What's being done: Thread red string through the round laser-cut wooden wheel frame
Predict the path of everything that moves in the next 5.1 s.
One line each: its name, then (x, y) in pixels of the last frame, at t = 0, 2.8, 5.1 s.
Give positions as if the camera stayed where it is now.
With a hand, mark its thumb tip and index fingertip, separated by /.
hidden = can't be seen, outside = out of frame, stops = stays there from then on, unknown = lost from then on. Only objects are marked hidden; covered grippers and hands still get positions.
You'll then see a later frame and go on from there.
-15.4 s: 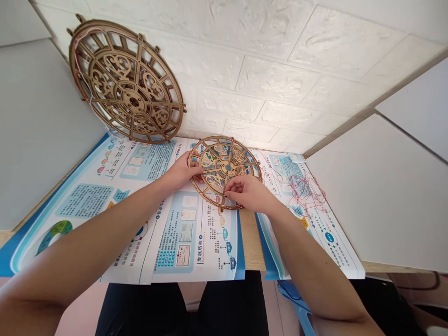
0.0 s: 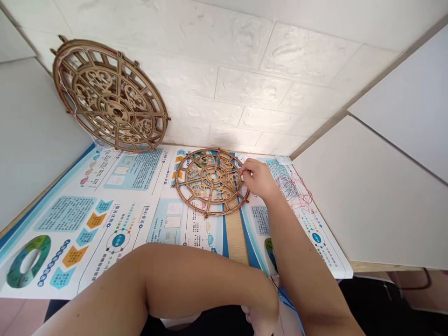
right hand: (247, 172)/(240, 177) (257, 183)/(257, 184) (241, 168)/(239, 171)

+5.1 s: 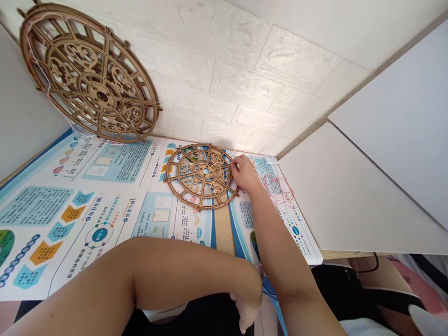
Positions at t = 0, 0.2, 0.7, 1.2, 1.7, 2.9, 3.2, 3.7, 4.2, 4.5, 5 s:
right hand: (232, 164)/(230, 168) (232, 165)/(228, 168) (231, 166)/(229, 167) (229, 166)/(229, 168) (224, 166)/(220, 162) (229, 164)/(229, 168) (228, 164)/(229, 167) (231, 164)/(231, 166) (234, 165)/(229, 164) stops

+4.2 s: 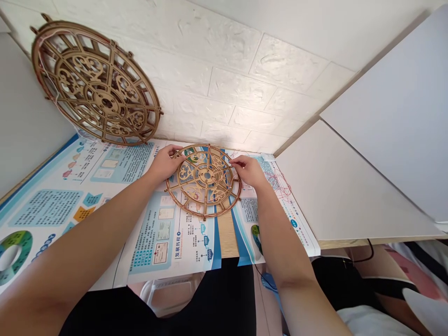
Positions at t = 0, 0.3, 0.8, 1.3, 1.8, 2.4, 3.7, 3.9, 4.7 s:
round laser-cut wooden wheel frame: (205, 178) (205, 179) (204, 179) (204, 179) (206, 179) (206, 182) (205, 197) stops
left hand: (187, 156)/(184, 150) (187, 156)/(184, 150) (187, 157)/(183, 150) (187, 156)/(184, 150) (188, 155)/(184, 149) (192, 155)/(186, 150) (199, 166)/(195, 159) stops
right hand: (233, 164)/(228, 163) (231, 167)/(225, 166) (229, 166)/(226, 166) (230, 167)/(224, 167) (239, 160)/(234, 152) (242, 161)/(241, 157) (224, 168)/(220, 169) (223, 169)/(220, 171) (221, 169)/(216, 171)

